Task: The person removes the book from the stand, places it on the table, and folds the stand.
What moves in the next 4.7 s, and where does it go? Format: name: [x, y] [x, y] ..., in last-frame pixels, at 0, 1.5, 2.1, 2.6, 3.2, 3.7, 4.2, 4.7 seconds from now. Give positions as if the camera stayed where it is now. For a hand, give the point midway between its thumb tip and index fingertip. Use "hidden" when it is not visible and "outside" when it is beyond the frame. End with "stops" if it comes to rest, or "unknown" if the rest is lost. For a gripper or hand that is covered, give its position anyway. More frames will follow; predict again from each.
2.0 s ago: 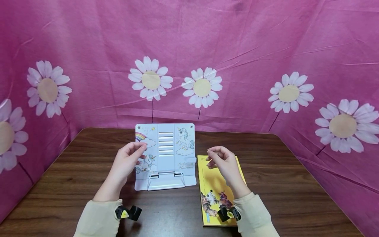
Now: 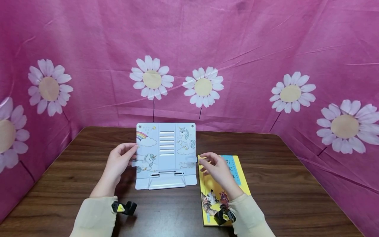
white unicorn book stand: [166, 156] [166, 156] [165, 159] [164, 160] [164, 160] [163, 162] stops
right hand: [203, 160] [194, 170] [194, 171] [193, 171] [194, 173] [193, 173] [192, 175] [193, 181]

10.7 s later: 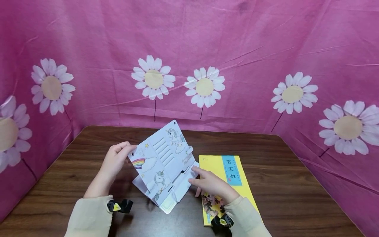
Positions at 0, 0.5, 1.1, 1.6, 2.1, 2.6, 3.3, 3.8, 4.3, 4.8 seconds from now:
white unicorn book stand: [166, 166] [168, 168] [169, 169] [169, 169] [169, 168] [171, 168] [171, 167] [171, 166] [176, 160] [180, 162]
left hand: [135, 152] [145, 160] [144, 159] [145, 158] [147, 159] [150, 162] [152, 163] [155, 162] [164, 162] [178, 166]
right hand: [192, 175] [193, 174] [191, 182] [185, 203] [188, 203] [190, 194] [181, 184] [177, 183] [174, 177] [181, 165]

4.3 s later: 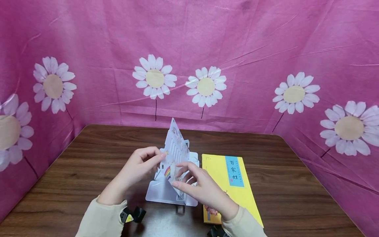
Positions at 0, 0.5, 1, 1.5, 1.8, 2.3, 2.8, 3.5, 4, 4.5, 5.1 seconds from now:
white unicorn book stand: [177, 160] [181, 162] [188, 165] [190, 167] [190, 167] [191, 167] [191, 167] [190, 168] [189, 167] [187, 167] [185, 166]
left hand: [166, 162] [179, 166] [190, 171] [179, 162] [171, 157] [173, 175] [172, 178] [174, 182] [177, 182] [177, 183] [182, 159]
right hand: [176, 177] [182, 165] [189, 164] [190, 167] [192, 167] [194, 167] [195, 167] [194, 167] [189, 167] stops

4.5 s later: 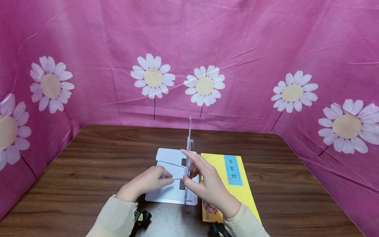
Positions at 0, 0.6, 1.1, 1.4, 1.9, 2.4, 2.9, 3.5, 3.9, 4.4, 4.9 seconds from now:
white unicorn book stand: [186, 167] [183, 166] [183, 165] [180, 164] [177, 164] [174, 166] [167, 169] [166, 172] stops
left hand: [176, 182] [181, 158] [179, 152] [177, 152] [174, 150] [162, 153] [147, 168] [139, 177] [137, 181] [135, 184] [136, 184]
right hand: [187, 165] [186, 165] [185, 165] [180, 171] [181, 176] [192, 177] stops

